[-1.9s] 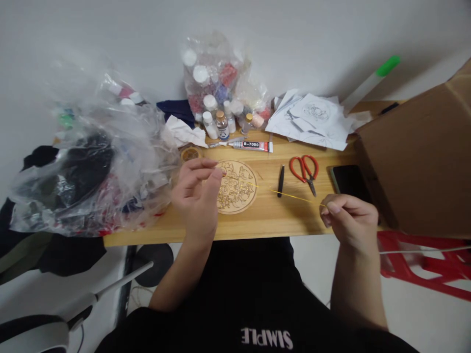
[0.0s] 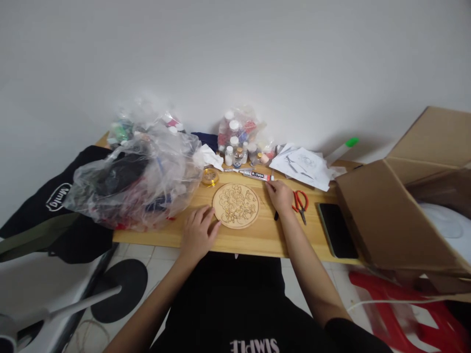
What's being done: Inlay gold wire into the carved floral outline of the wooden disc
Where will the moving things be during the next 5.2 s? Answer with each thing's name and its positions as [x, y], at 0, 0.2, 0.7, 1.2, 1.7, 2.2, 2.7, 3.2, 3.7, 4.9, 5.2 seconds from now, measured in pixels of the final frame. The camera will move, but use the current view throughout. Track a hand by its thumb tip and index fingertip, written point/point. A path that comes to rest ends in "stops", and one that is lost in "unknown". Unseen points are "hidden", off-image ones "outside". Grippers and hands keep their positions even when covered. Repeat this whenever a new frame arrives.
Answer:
left hand: [218, 221]/[216, 211] [218, 221]/[217, 210] [222, 222]/[217, 204] [224, 223]/[217, 203] [223, 215]/[220, 200] [238, 179]/[240, 165] unknown
right hand: [267, 184]/[265, 184] [268, 185]/[266, 184] [266, 187]/[265, 185] [259, 176]/[258, 173] [259, 177]/[258, 174] [260, 178]/[257, 173] [260, 178]/[257, 173] [260, 178]/[257, 173] [260, 178]/[257, 173] [268, 175]/[263, 175] [256, 179]/[254, 172]

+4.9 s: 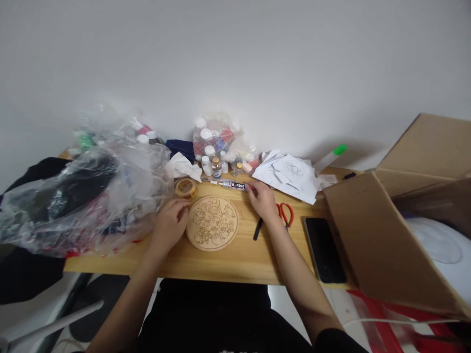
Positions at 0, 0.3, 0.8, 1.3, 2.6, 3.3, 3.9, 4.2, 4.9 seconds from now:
clear spool of gold wire: [185, 187] [185, 187] [185, 187] [185, 191] [228, 206] [286, 220] [286, 157] [299, 158] [205, 171]
left hand: [186, 209]/[192, 207] [183, 212]/[190, 207] [177, 216]/[186, 211] [178, 214]/[187, 209] [211, 271]/[181, 192] [276, 308]/[281, 219] unknown
right hand: [248, 187]/[244, 186] [232, 194]/[232, 184] [191, 195]/[178, 173] [188, 202]/[178, 180] [226, 221]/[255, 144] [270, 229]/[337, 153] [230, 178]/[267, 107] [225, 179]/[262, 110] [195, 187]/[205, 150]

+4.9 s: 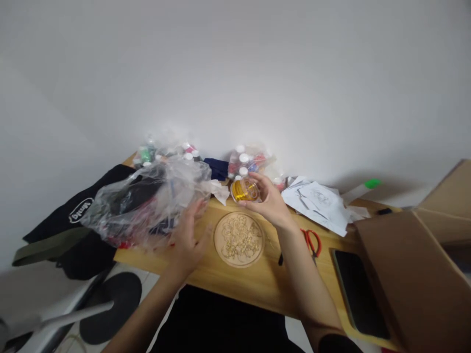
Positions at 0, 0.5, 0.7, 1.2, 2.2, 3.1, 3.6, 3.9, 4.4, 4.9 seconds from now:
clear spool of gold wire: [245, 190] [210, 208] [211, 206] [212, 206] [211, 204] stops
left hand: [210, 225]/[203, 201] [198, 227]/[193, 205] [198, 227]/[194, 205] [204, 231]/[202, 211] [209, 223]/[210, 225] [212, 225]/[210, 219] [206, 228]/[207, 223] [204, 234]/[205, 232] [208, 237]/[209, 233] [208, 231]/[211, 221]
right hand: [238, 203]/[246, 172] [207, 220]/[206, 196] [209, 215]/[206, 194] [214, 220]/[212, 196] [217, 213]/[212, 209] [208, 218]/[206, 219] [200, 220]/[205, 214] [198, 223]/[203, 216] [231, 219]/[230, 215] [242, 233]/[236, 224]

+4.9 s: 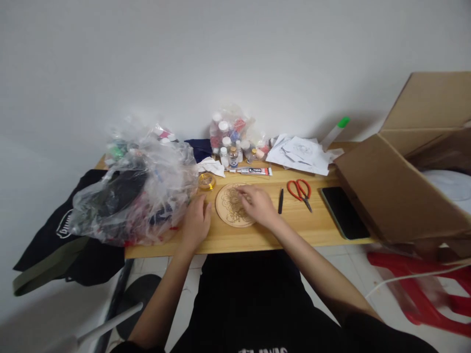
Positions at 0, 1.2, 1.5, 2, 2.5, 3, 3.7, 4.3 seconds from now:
left hand: [209, 205]/[209, 196] [205, 202]/[202, 185] [205, 202]/[199, 183] [205, 203]/[199, 183] [205, 204]/[199, 183] [205, 205]/[198, 183] [205, 206]/[200, 184] [229, 221]/[237, 206]
right hand: [240, 196]/[233, 191] [207, 191]/[212, 193] [209, 191]/[211, 193] [208, 192]/[209, 194] [204, 194]/[208, 194] [202, 193]/[207, 194] [207, 198]/[208, 199] [281, 185]/[278, 189]

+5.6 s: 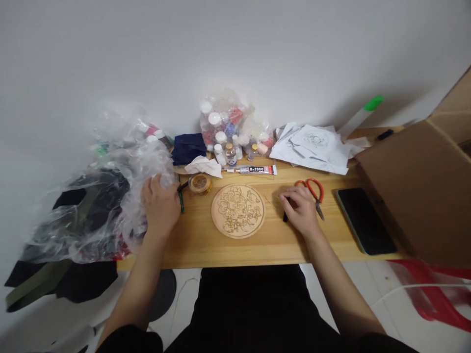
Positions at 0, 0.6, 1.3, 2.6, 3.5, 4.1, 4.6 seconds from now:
crumpled white tissue: [204, 167] [204, 167] [204, 167] [212, 159] [214, 168] [225, 168] [267, 196]
left hand: [174, 191]/[177, 185] [179, 184]/[185, 185] [206, 177]/[208, 174] [198, 165]/[210, 159] [205, 170]/[209, 173] [218, 173]/[224, 175] [258, 198]/[276, 196]
right hand: [282, 196]/[278, 199] [282, 196]/[278, 199] [282, 196]/[279, 199] [282, 196]/[279, 199] [282, 197]/[279, 200] [283, 197]/[280, 200] [272, 199]/[269, 188]

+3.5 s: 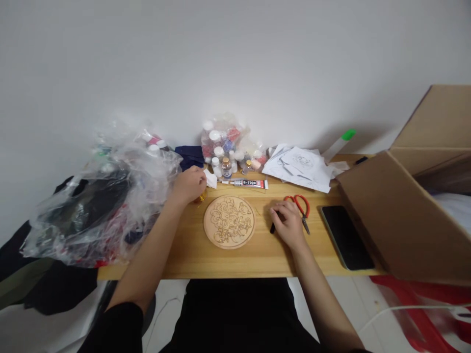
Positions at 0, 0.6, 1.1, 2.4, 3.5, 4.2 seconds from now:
crumpled white tissue: [210, 178] [221, 180] [258, 207] [204, 171] [211, 175] [211, 173]
left hand: [202, 180]/[205, 183] [214, 183]/[219, 186] [249, 209]/[266, 208] [201, 173]/[202, 170] [214, 177]/[211, 173] [211, 172]/[209, 169]
right hand: [272, 209]/[269, 212] [272, 210]/[270, 212] [262, 210]/[260, 200] [238, 192]/[236, 189] stops

